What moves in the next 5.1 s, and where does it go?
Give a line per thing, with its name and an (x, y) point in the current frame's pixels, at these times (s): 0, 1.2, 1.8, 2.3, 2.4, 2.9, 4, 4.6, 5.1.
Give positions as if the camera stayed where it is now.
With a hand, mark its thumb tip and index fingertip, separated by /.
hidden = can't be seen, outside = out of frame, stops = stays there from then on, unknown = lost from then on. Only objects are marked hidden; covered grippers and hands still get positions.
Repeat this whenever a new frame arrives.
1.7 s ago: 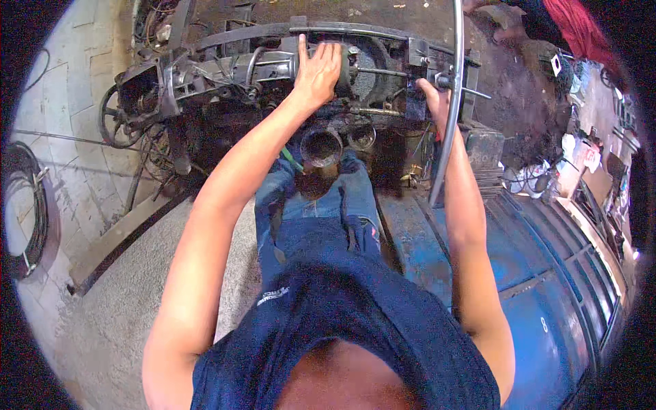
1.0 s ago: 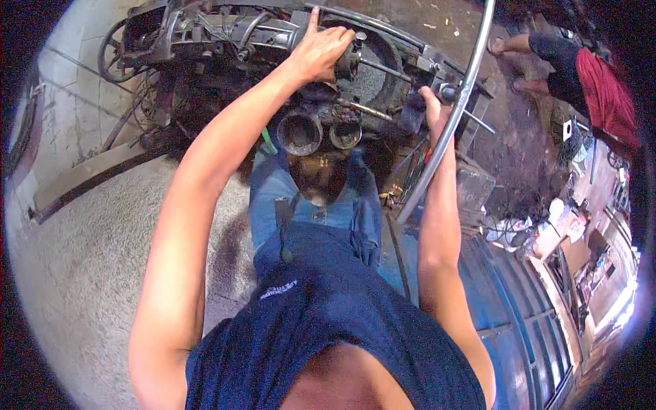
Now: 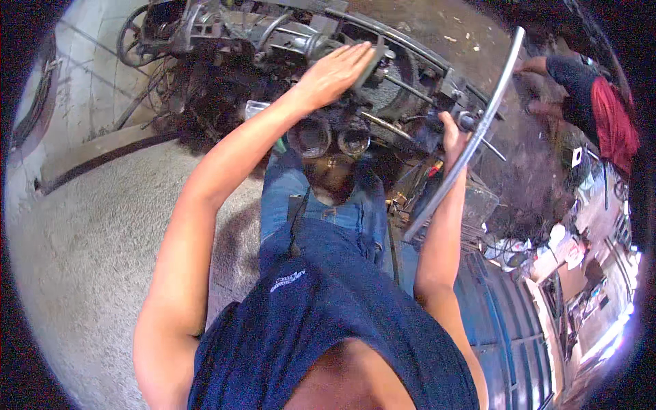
dark grey rag: (359, 64) (381, 60) (367, 49) (363, 57) (366, 59) (369, 62) (375, 73) (361, 32) (358, 57)
left hand: (346, 74)/(372, 51) (384, 82)/(367, 45) (380, 63)/(345, 40) (350, 72)/(362, 47) (352, 74)/(364, 45) (366, 80)/(380, 42) (365, 79)/(383, 44) (348, 47)/(355, 18) (342, 64)/(352, 40)

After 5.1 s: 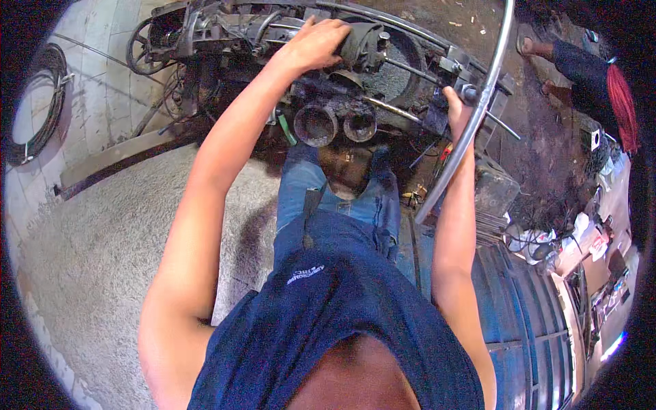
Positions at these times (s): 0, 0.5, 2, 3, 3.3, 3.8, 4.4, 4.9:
dark grey rag: (354, 43) (361, 45) (369, 50) (374, 52) (417, 62) (403, 63) (397, 61) (394, 62)
left hand: (339, 51)/(346, 28) (342, 45)/(352, 35) (354, 48)/(358, 43) (358, 47)/(360, 43) (399, 54)/(403, 48) (384, 59)/(391, 53) (376, 57)/(383, 49) (373, 57)/(381, 49)
right hand: (444, 90)/(462, 86) (447, 89)/(468, 84) (457, 98)/(467, 99) (459, 100)/(464, 103) (486, 117)/(491, 119) (482, 116)/(487, 118) unknown

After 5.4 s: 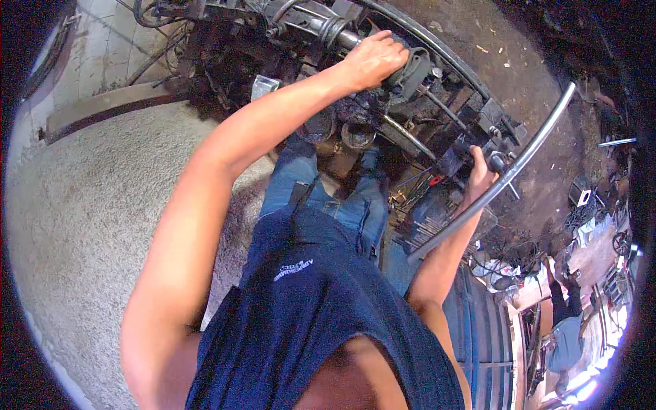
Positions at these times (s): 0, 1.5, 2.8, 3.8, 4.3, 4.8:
dark grey rag: (406, 72) (384, 61) outside (281, 14) stops
green lever handle: hidden hidden (281, 119) (281, 119) (281, 103) (281, 98)
left hand: (387, 63)/(399, 56) (360, 65)/(391, 46) (284, 12)/outside (265, 92)/(260, 90) (280, 98)/(288, 109) (287, 100)/(291, 100)
right hand: (475, 146)/(483, 146) (462, 136)/(484, 141) (474, 164)/(503, 166) (472, 167)/(511, 160) (491, 170)/(518, 166) (477, 201)/(480, 192)

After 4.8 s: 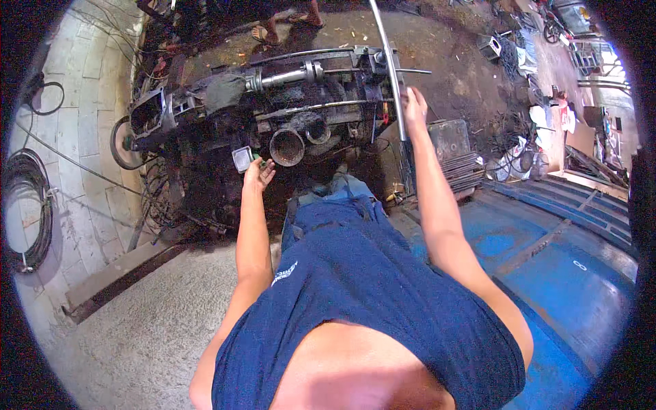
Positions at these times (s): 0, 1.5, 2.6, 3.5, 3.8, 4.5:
small brush with pale handle: hidden (427, 82) (346, 81) (352, 49) stops
right hand: (408, 90)/(408, 90) (422, 101)/(420, 100) (356, 97)/(356, 90) (363, 63)/(364, 53) stops

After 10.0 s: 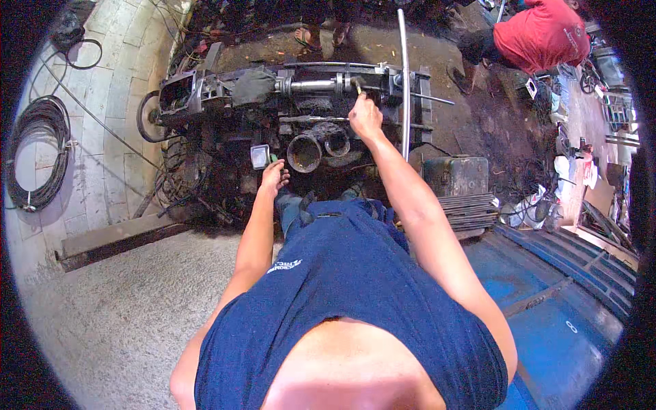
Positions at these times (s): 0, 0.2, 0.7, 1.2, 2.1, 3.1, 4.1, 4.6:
small brush with pale handle: (358, 87) (357, 107) (365, 122) (365, 123) (366, 123) (365, 123) (356, 95) (359, 118)
right hand: (356, 109)/(366, 97) (359, 124)/(364, 118) (369, 136)/(373, 128) (370, 142)/(373, 131) (369, 144)/(373, 133) (368, 145)/(373, 133) (349, 119)/(363, 102) (358, 146)/(369, 125)

